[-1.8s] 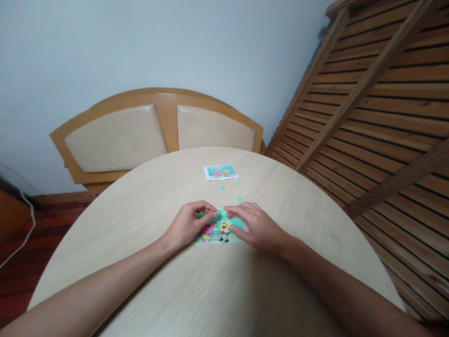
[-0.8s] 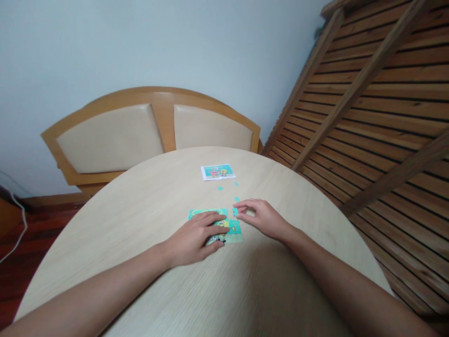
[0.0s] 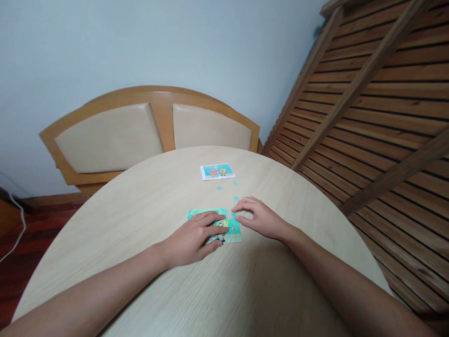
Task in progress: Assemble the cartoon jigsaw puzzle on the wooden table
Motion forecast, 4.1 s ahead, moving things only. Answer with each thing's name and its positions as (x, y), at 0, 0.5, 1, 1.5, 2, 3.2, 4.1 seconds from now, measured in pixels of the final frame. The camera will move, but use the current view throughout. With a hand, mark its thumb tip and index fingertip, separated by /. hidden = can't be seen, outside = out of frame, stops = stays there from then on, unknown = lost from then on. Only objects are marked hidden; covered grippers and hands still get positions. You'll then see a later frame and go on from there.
small turquoise puzzle piece: (236, 198) (236, 198) (236, 198) (236, 200) (240, 210) (238, 216) (238, 217)
left hand: (221, 243)/(232, 233) (221, 243)/(231, 233) (221, 245)/(233, 234) (222, 250)/(231, 239) stops
right hand: (236, 217)/(232, 213) (236, 216)/(233, 214) (235, 217)/(233, 214) (240, 207)/(235, 200) (241, 210)/(240, 210) (239, 214)/(237, 216) (235, 206)/(231, 200)

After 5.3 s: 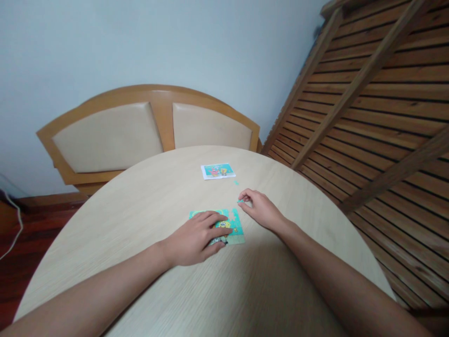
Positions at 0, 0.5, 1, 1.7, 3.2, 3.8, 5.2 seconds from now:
small turquoise puzzle piece: (241, 202) (231, 212) (231, 213) (231, 211) hidden hidden hidden
small turquoise puzzle piece: (236, 183) (236, 183) (236, 183) (236, 183) (237, 187) (242, 209) (247, 207)
right hand: (240, 204)/(238, 201) (231, 213)/(231, 212) (230, 216)/(231, 215) (232, 210)/(231, 212) (240, 199)/(235, 188) (243, 210)/(239, 210) (249, 208)/(245, 206)

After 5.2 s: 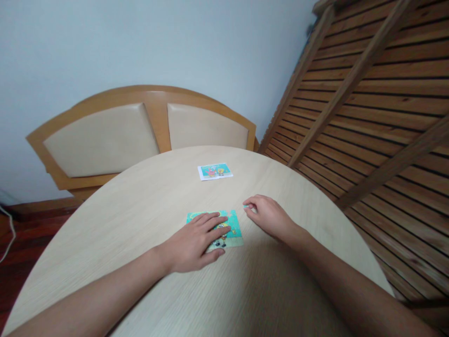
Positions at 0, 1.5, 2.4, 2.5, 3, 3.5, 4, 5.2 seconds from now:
cartoon jigsaw puzzle: (214, 229) (214, 229) (214, 229) (214, 229) (214, 229) (217, 229) (239, 206) (251, 173)
small turquoise puzzle piece: (246, 207) (235, 207) (230, 212) (230, 212) (230, 213) hidden hidden hidden
left hand: (222, 253)/(231, 231) (222, 253)/(233, 232) (222, 252)/(234, 232) (222, 252)/(234, 232) (221, 253)/(233, 232) (203, 219)/(214, 215) (191, 206)/(197, 200) (209, 229)/(213, 207)
right hand: (247, 207)/(244, 205) (236, 207)/(235, 206) (230, 210)/(228, 211) (230, 211)/(228, 211) (231, 213)/(229, 214) (218, 244)/(214, 232) (224, 236)/(225, 226) (229, 225)/(231, 202)

